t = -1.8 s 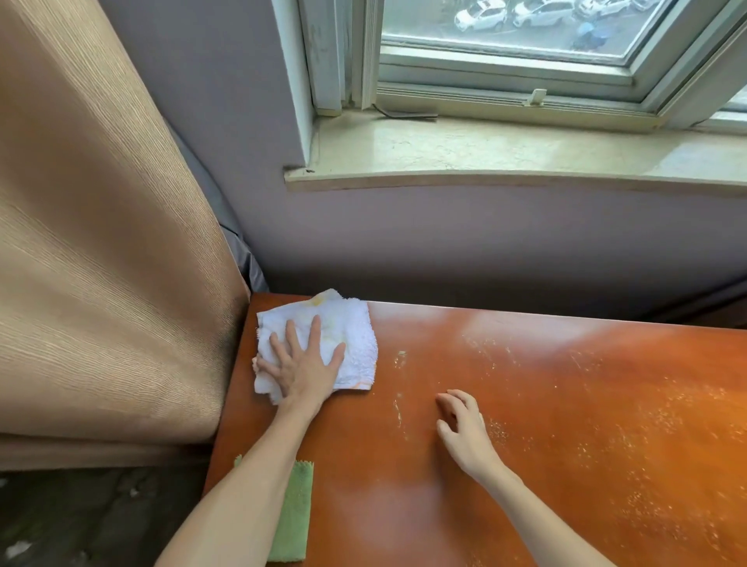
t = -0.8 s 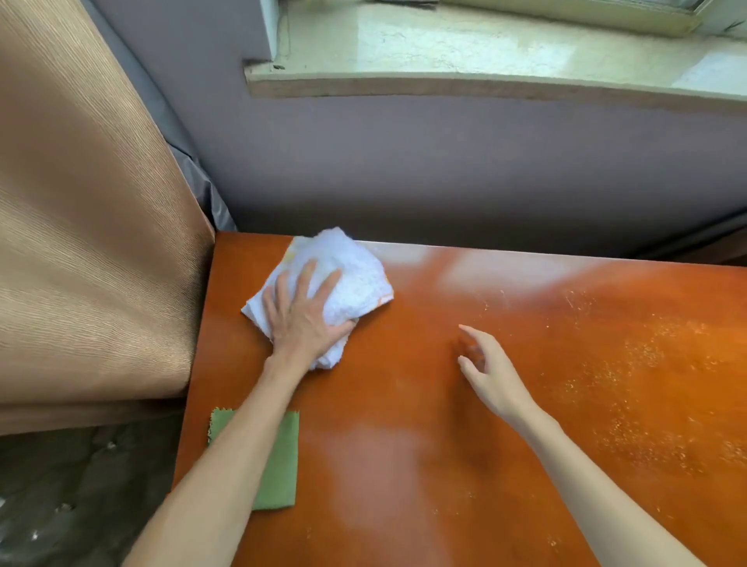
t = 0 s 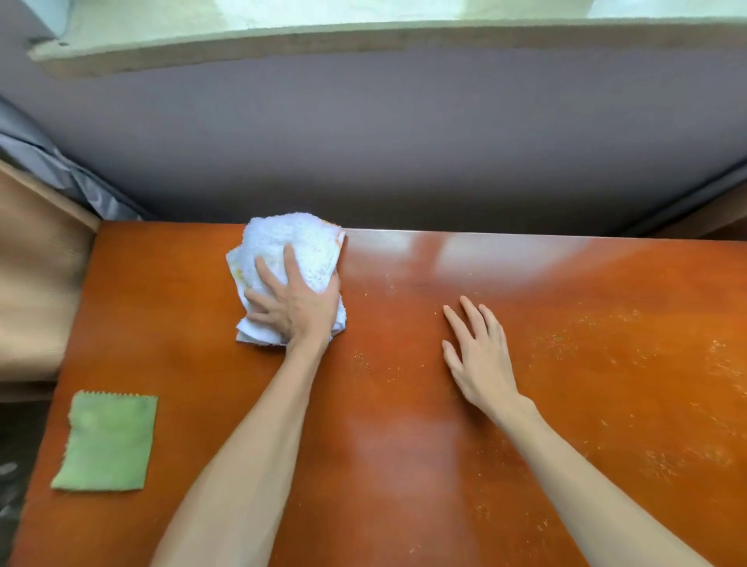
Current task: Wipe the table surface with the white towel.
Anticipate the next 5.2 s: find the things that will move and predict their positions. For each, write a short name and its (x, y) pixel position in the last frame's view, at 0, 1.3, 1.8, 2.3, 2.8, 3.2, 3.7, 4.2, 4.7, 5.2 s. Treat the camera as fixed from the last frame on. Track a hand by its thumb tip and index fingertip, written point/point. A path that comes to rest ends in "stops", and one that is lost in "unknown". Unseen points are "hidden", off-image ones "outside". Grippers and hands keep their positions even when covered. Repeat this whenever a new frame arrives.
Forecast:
white towel: (289, 277) (258, 276) (459, 291) (401, 285) (303, 283) (468, 300) (480, 304) (390, 298) (522, 307) (590, 324)
left hand: (332, 273)/(288, 248) (296, 269)/(254, 246) (506, 308)/(472, 260) (437, 304)/(412, 261) (339, 277)/(302, 253) (503, 312)/(474, 273) (504, 325)/(486, 279) (416, 302)/(387, 269) (563, 323)/(531, 281) (611, 366)/(606, 311)
right hand: (449, 340)/(450, 309) (457, 340)/(454, 309) (538, 340)/(535, 308) (541, 337)/(538, 306) (541, 335)/(536, 307) (582, 334)/(569, 305) (636, 345)/(623, 317) (712, 350)/(704, 326) stops

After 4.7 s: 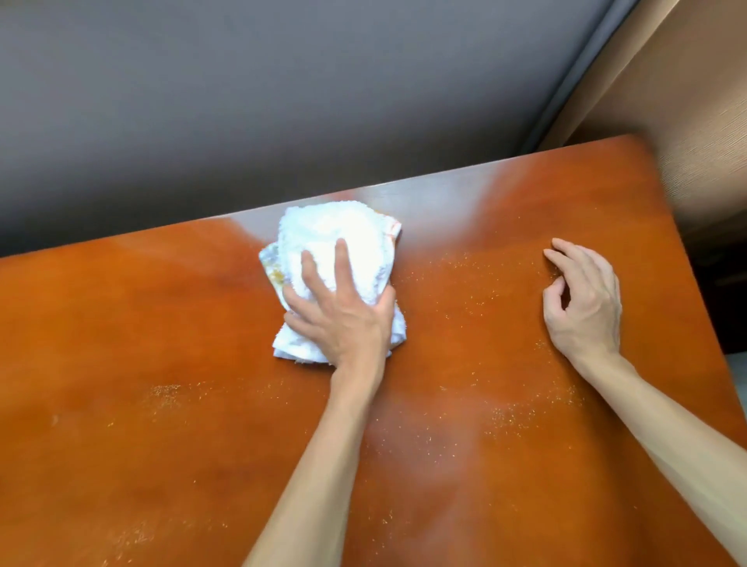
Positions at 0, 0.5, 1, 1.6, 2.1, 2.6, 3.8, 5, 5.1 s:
white towel: (335, 278) (415, 280) (247, 273) (482, 236) (367, 265) (283, 261) (569, 290) (593, 304) (582, 311)
left hand: (387, 285)/(340, 246) (446, 322)/(427, 261) (286, 265)/(234, 238) (537, 251)/(493, 201) (403, 280)/(365, 233) (323, 252)/(265, 228) (601, 346)/(581, 272) (602, 382)/(627, 298) (593, 385)/(610, 307)
right hand: (557, 280)/(549, 252) (557, 278)/(549, 251) (556, 282)/(547, 251) (560, 285)/(551, 252) (557, 283)/(547, 251) (557, 286)/(544, 253) (659, 278)/(665, 236) (713, 274)/(682, 258) (706, 273)/(673, 261)

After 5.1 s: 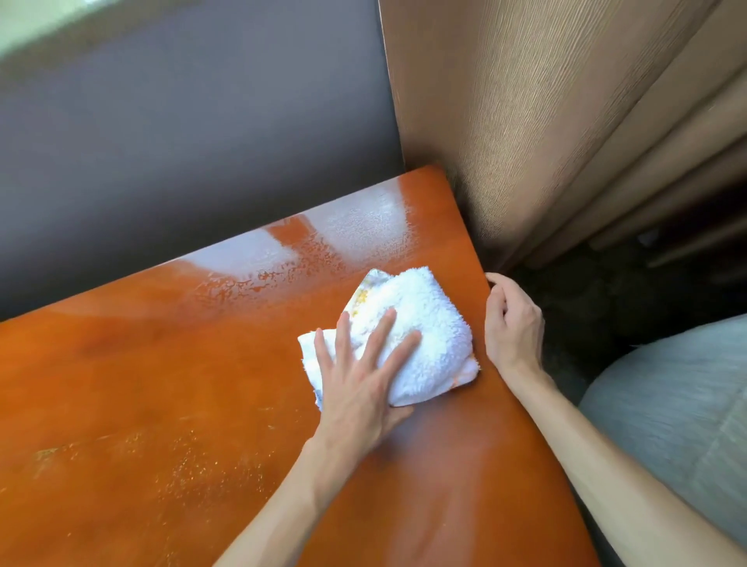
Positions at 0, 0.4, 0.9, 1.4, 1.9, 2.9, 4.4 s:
white towel: (392, 339) (370, 231) (424, 327) (438, 462) (408, 415) (298, 438) (189, 449)
left hand: (410, 408)/(411, 333) (403, 257)/(384, 191) (444, 382)/(451, 317) (500, 519)/(453, 433) (461, 428)/(410, 380) (353, 433)/(301, 391) (235, 454)/(202, 412)
right hand: (499, 289)/(486, 277) (497, 283)/(486, 274) (508, 282)/(483, 281) (483, 340)/(496, 304) (482, 386)/(487, 349) (405, 395)/(400, 354) (248, 417)/(250, 377)

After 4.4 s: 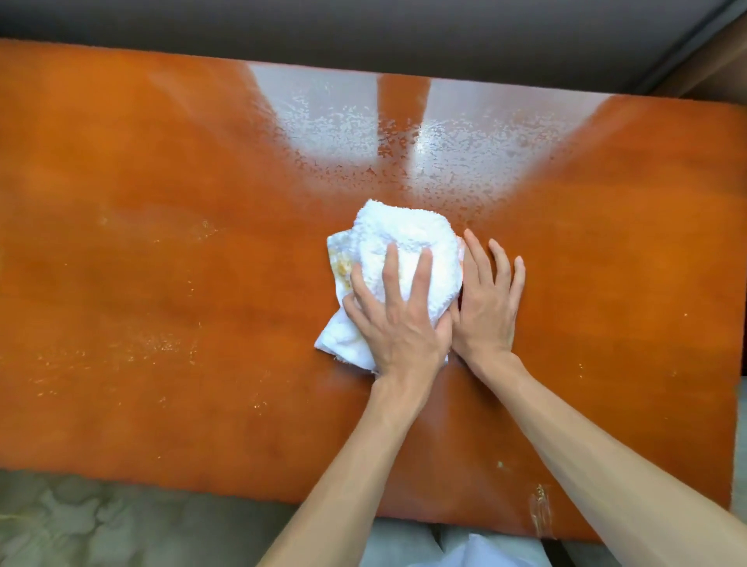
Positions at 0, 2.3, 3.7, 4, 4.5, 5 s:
white towel: (391, 284) (101, 263) (116, 256) (71, 242) outside (109, 264)
left hand: (442, 307)/(420, 253) (148, 275)/(113, 225) (172, 282)/(138, 228) (107, 263)/(75, 202) outside (145, 296)/(124, 234)
right hand: (450, 279)/(464, 242) (301, 259)/(321, 219) (203, 258)/(211, 225) stops

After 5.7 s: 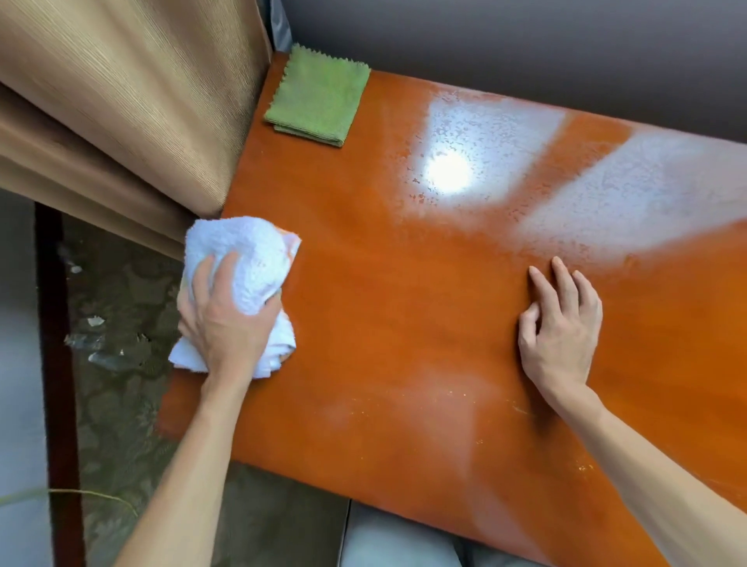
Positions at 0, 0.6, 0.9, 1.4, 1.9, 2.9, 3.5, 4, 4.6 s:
white towel: (236, 295) (404, 344) (445, 380) (289, 292) (199, 388) (346, 256) (528, 440) (639, 473) (426, 388)
left hand: (275, 295)/(238, 256) (446, 360)/(415, 308) (478, 415)/(460, 354) (330, 307)/(300, 256) (241, 390)/(200, 353) (391, 267)/(363, 209) (580, 447)/(542, 387) (692, 502)/(674, 430) (463, 390)/(434, 338)
right hand: (538, 302)/(544, 268) (535, 305)/(538, 269) (539, 308)/(540, 272) (536, 310)/(542, 273) (534, 310)/(540, 274) (531, 310)/(535, 269) (714, 467)/(705, 422) (720, 466)/(720, 423) (712, 464)/(717, 421)

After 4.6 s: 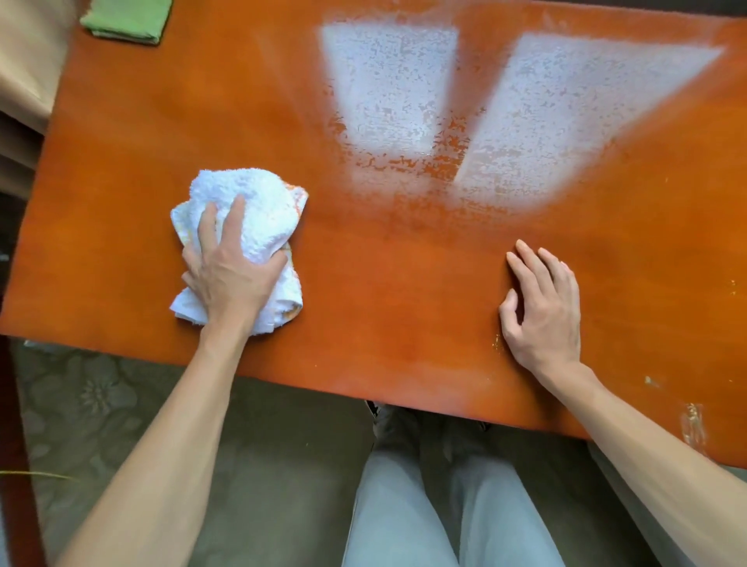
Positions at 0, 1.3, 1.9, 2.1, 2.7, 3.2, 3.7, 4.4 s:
white towel: (239, 249) (445, 239) (525, 255) (621, 313) (565, 287) (372, 308) (615, 392) outside
left hand: (283, 253)/(239, 199) (479, 242)/(450, 187) (562, 269)/(547, 203) (664, 354)/(644, 276) (609, 311)/(568, 246) (405, 309)/(367, 266) (669, 401)/(621, 350) outside
right hand: (510, 289)/(515, 252) outside outside outside outside outside outside outside

